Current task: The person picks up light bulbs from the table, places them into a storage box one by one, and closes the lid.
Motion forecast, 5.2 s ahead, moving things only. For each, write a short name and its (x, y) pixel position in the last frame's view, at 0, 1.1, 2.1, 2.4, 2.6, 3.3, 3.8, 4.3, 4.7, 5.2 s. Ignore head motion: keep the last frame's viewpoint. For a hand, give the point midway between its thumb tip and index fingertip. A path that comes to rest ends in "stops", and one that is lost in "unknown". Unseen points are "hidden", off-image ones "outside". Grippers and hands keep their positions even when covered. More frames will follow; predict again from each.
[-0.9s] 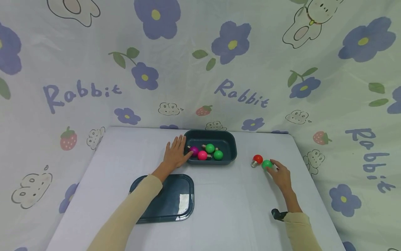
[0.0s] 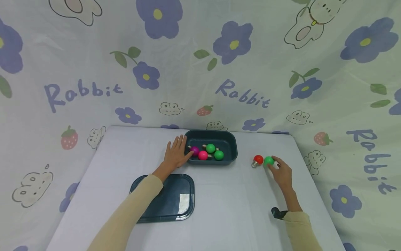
green light bulb: (269, 162) (235, 144) (220, 144) stops
right hand: (265, 162) (231, 145) (214, 143) (214, 143) (214, 143) (213, 142) (212, 142) (212, 142) (213, 142) (223, 142)

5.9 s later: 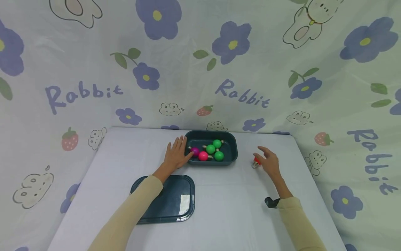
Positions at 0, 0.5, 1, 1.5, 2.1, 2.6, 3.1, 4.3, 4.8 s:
red light bulb: (257, 161) (258, 160) (256, 162) (253, 157) (239, 141) (222, 137) (211, 135) (201, 139) (201, 140)
right hand: (251, 151) (257, 155) (254, 159) (251, 154) (236, 138) (218, 134) (205, 132) (195, 137) (194, 138)

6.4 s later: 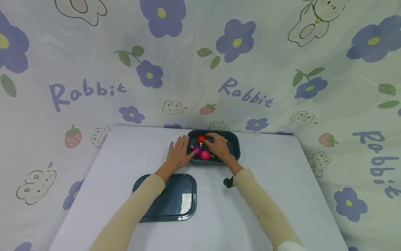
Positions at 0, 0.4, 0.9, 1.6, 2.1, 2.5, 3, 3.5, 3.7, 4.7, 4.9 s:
dark teal box lid: (165, 198) (165, 198) (165, 198) (165, 198) (165, 198) (165, 198) (165, 198) (163, 198) (164, 198) (168, 192) (169, 189)
left hand: (185, 144) (185, 145) (185, 145) (181, 145) (171, 160) (152, 170) (126, 187) (127, 193) (128, 192) (127, 187) (129, 184)
right hand: (199, 138) (204, 142) (207, 152) (204, 164) (200, 176) (197, 185) (193, 193) (189, 191) (188, 190) (193, 181) (194, 178)

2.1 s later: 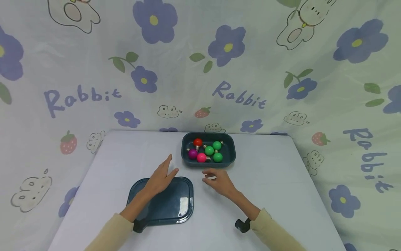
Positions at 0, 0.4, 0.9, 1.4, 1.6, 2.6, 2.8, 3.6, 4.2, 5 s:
dark teal box lid: (160, 201) (160, 201) (160, 201) (160, 201) (160, 201) (165, 195) (166, 192) (176, 173) (187, 156) (192, 149)
left hand: (167, 163) (148, 173) (122, 191) (123, 197) (124, 197) (124, 191) (125, 188) (135, 168) (146, 150) (153, 143)
right hand: (196, 178) (193, 187) (190, 195) (186, 193) (185, 193) (189, 184) (190, 180) (202, 164) (212, 150) (218, 145)

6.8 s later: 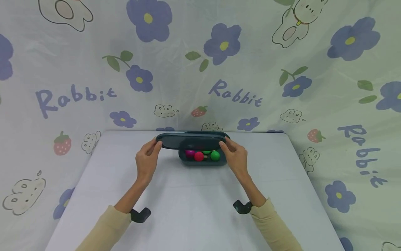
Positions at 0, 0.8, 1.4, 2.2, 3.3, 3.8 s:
dark teal box lid: (192, 141) (196, 140) (199, 140) (203, 142) (206, 148) (206, 149)
left hand: (151, 140) (157, 141) (164, 144) (170, 148) (175, 156) (176, 158)
right hand: (216, 140) (222, 140) (223, 142) (226, 145) (226, 154) (226, 156)

